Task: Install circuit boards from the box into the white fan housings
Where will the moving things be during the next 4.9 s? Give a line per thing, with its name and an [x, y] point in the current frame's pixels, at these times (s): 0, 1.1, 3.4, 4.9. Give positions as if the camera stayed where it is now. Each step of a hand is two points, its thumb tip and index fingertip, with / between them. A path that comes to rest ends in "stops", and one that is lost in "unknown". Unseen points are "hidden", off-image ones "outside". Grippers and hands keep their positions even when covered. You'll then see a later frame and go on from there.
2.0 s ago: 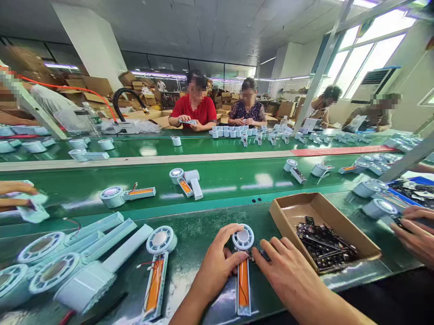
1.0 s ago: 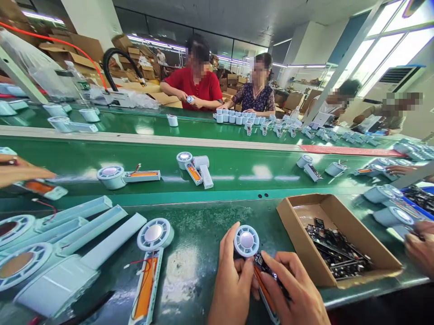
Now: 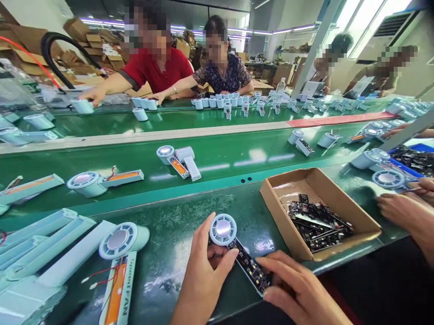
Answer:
white fan housing: [237, 250] [228, 258] [239, 157] [258, 150]
black circuit board: [250, 267] [239, 269] [246, 174] [261, 156]
white fan housing: [172, 161] [172, 161] hidden [219, 255]
left hand: [233, 247]/[215, 217] [215, 263]/[205, 223] unknown
right hand: [268, 284]/[256, 263] [240, 273]/[237, 271] [238, 166]/[242, 172] [337, 208]/[324, 187]

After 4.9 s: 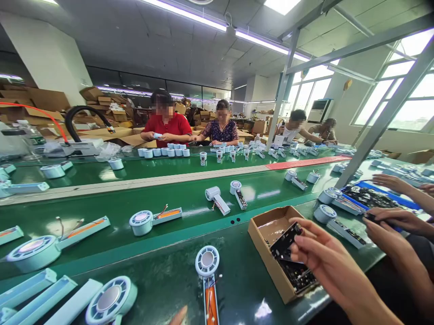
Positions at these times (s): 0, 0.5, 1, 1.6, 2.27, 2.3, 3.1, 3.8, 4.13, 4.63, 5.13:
black circuit board: [286, 242] outside [204, 323] [189, 287] [207, 290] [209, 289] [211, 260] [189, 300] [193, 309] [201, 309] [206, 306]
right hand: [297, 237]/[290, 222] outside [229, 319]/[223, 312] [211, 283]/[205, 294] [219, 278]/[211, 289] [219, 278]/[211, 289] [214, 290]/[205, 298] [214, 293]/[206, 299] [217, 297]/[213, 314] [216, 298]/[211, 316] [215, 294]/[214, 320]

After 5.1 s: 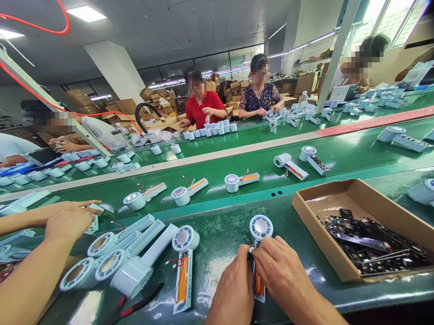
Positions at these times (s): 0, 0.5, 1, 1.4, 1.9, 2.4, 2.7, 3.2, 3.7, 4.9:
left hand: [249, 263]/[257, 265] [252, 265]/[260, 261] [256, 260]/[257, 248] [253, 260]/[253, 259] [253, 256]/[255, 262] [253, 254]/[255, 263] [255, 254]/[257, 261] [252, 253]/[249, 241] [253, 259]/[256, 245] [254, 261]/[255, 244]
right hand: [257, 252]/[258, 270] [261, 258]/[257, 269] [261, 251]/[251, 248] [260, 252]/[254, 260] [259, 254]/[256, 264] [262, 255]/[255, 265] [262, 253]/[257, 264] [263, 254]/[257, 262] [260, 254]/[262, 266] [270, 257]/[262, 252]

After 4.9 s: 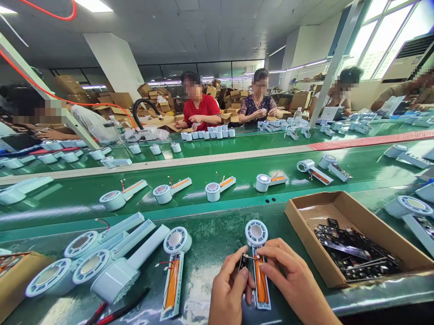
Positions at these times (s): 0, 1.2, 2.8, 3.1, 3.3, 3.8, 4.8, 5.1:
left hand: [248, 265]/[249, 248] [252, 261]/[257, 260] [251, 259]/[251, 262] [248, 263]/[249, 251] [247, 266]/[252, 250] [246, 264]/[250, 247] stops
right hand: [263, 261]/[256, 256] [257, 260]/[257, 272] [257, 258]/[256, 270] [258, 255]/[258, 269] [258, 255]/[260, 271] [267, 259]/[257, 261] [256, 253]/[248, 257] [258, 259]/[249, 261]

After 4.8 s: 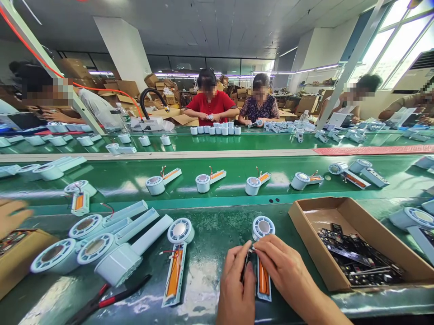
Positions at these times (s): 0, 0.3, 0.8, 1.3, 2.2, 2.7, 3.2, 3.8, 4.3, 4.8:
white fan housing: [264, 256] [264, 256] [264, 256] [264, 256] [264, 256] [263, 256] [265, 257] [270, 272] [272, 265] [276, 271]
black circuit board: [247, 262] [249, 261] hidden hidden [283, 233] [287, 259] [293, 264] [289, 286] [281, 278] [286, 288]
left hand: [247, 262]/[251, 243] [247, 265]/[251, 242] [246, 266]/[249, 242] [247, 267]/[249, 242] [265, 258]/[260, 219] [265, 249]/[267, 226] [272, 255]/[270, 220] [269, 259]/[255, 230] [270, 262]/[257, 230] [269, 261]/[262, 230]
right hand: [260, 250]/[251, 254] [262, 256]/[252, 258] [262, 254]/[252, 258] [259, 255]/[253, 261] [274, 236]/[268, 221] [286, 259]/[283, 255] [290, 268]/[282, 252] [288, 288]/[281, 270] [281, 285]/[275, 263] [295, 321]/[283, 291]

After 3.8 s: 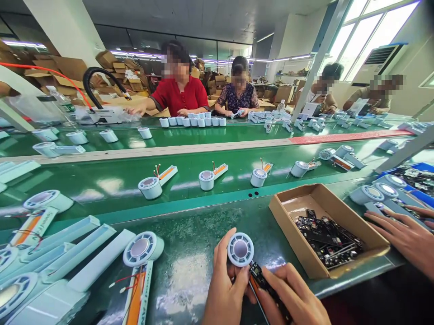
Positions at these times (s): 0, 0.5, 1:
black circuit board: [267, 287] [259, 279] [264, 289]
right hand: [266, 288]/[259, 271] [259, 286]/[253, 266] [273, 322]/[262, 291]

